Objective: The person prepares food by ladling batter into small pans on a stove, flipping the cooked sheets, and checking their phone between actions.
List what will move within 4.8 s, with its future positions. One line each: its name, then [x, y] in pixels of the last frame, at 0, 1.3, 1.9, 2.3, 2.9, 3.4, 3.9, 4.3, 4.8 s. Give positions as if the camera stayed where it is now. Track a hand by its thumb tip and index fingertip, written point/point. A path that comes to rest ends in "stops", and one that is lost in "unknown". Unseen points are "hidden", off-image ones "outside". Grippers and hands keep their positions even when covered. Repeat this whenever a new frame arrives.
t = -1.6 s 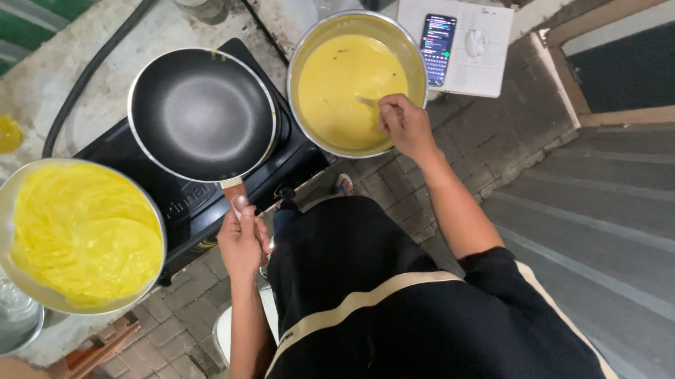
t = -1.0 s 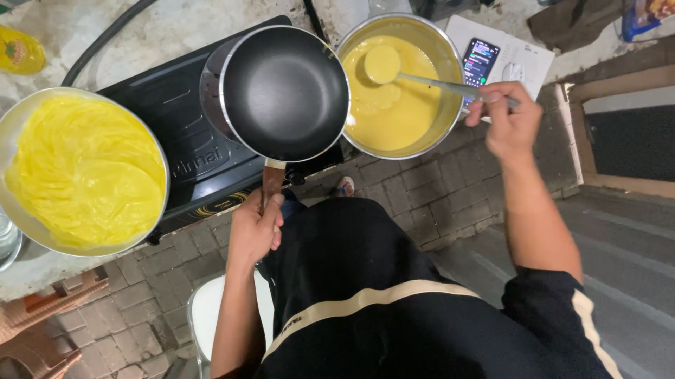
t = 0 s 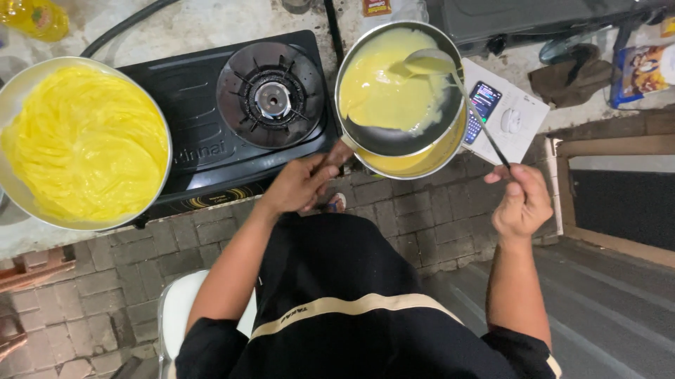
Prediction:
small frying pan with wooden handle: [400, 91] [342, 76] [326, 76] [249, 92] [271, 97] [271, 110] stops
metal ladle: [466, 97] [395, 113] [405, 100] [428, 118] [422, 153] stops
smartphone: [480, 111] [480, 111] [480, 111] [480, 111] [480, 111] [473, 100] [540, 148] [308, 220] [131, 275]
left hand: [334, 169]/[331, 178] [286, 115]/[273, 152] [300, 166]/[291, 154] [257, 167]/[275, 187] [270, 165]/[276, 179] [215, 219]/[230, 222] [226, 240]/[230, 228] [197, 252]/[205, 231] [148, 279]/[133, 249]
right hand: [514, 185]/[513, 169] [430, 188]/[427, 178] [463, 159]/[463, 142] [460, 169]/[461, 155] [463, 140]/[499, 134] [474, 122]/[501, 109] [516, 146]/[574, 142] [305, 250]/[343, 195] [186, 285]/[186, 231]

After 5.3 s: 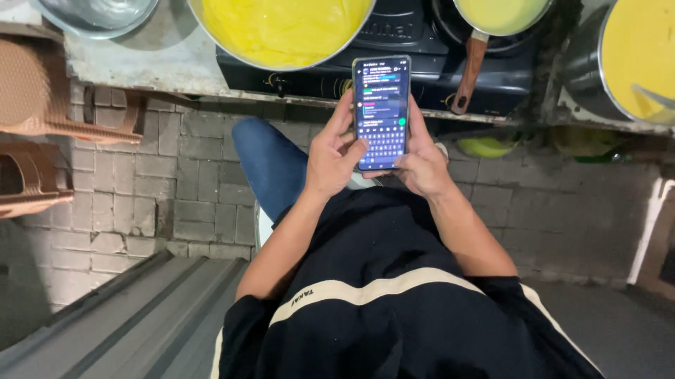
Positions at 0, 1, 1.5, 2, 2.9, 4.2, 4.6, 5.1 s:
smartphone: [381, 114] [438, 145] [432, 138] [397, 125] [353, 110] [434, 151] [427, 146] [393, 132]
left hand: [364, 143]/[347, 93] [402, 171]/[402, 122] [397, 168]/[398, 119] [374, 154]/[367, 107] [344, 147]/[328, 99] [400, 177]/[406, 129] [395, 174]/[399, 125] [373, 164]/[368, 115]
right hand: [395, 162]/[411, 91] [418, 179]/[461, 135] [418, 169]/[458, 130] [401, 168]/[430, 111] [375, 148]/[396, 88] [421, 187]/[461, 145] [415, 185]/[457, 136] [398, 166]/[432, 117]

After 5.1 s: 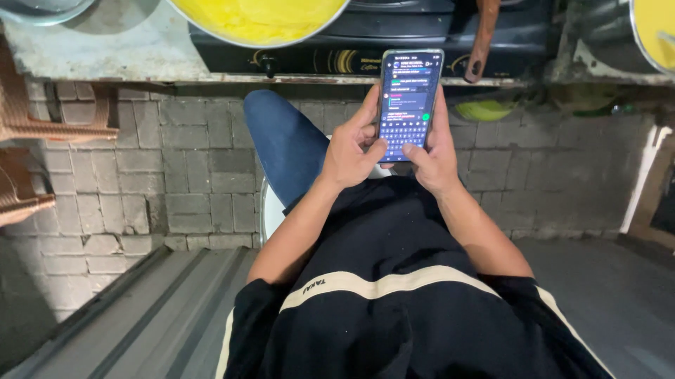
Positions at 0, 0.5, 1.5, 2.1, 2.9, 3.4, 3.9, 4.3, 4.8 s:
smartphone: [408, 106] [360, 96] [349, 104] [394, 121] [426, 139] [414, 133] [374, 115] [340, 110] [337, 108]
left hand: [381, 143]/[373, 88] [338, 122]/[324, 84] [332, 131]/[316, 92] [371, 139]/[368, 100] [399, 146]/[404, 112] [390, 145]/[390, 107] [363, 144]/[344, 96] [330, 141]/[307, 98] [323, 139]/[303, 97]
right hand: [407, 142]/[443, 85] [384, 112]/[377, 84] [353, 96]/[352, 85] [395, 108]/[396, 106] [415, 186]/[456, 119] [410, 180]/[442, 111] [387, 160]/[395, 83] [359, 143]/[356, 73] [356, 138]/[352, 70]

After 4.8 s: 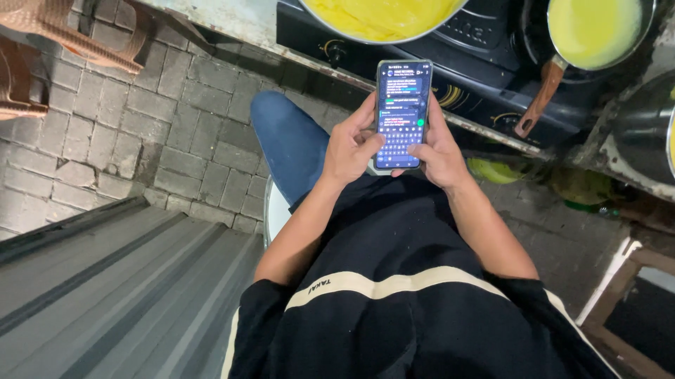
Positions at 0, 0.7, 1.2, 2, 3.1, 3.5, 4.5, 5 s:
smartphone: [402, 115] [438, 140] [459, 161] [462, 166] [448, 146] [443, 139] [434, 132] [435, 133]
left hand: [380, 138]/[376, 93] [415, 141]/[422, 112] [438, 159]/[448, 132] [442, 164]/[452, 137] [423, 148]/[434, 118] [417, 139]/[424, 111] [408, 137]/[414, 108] [409, 137]/[415, 108]
right hand: [408, 149]/[427, 86] [436, 178]/[467, 122] [452, 204]/[488, 151] [458, 214]/[486, 158] [449, 188]/[471, 133] [446, 183]/[468, 123] [436, 174]/[455, 116] [439, 177]/[457, 116]

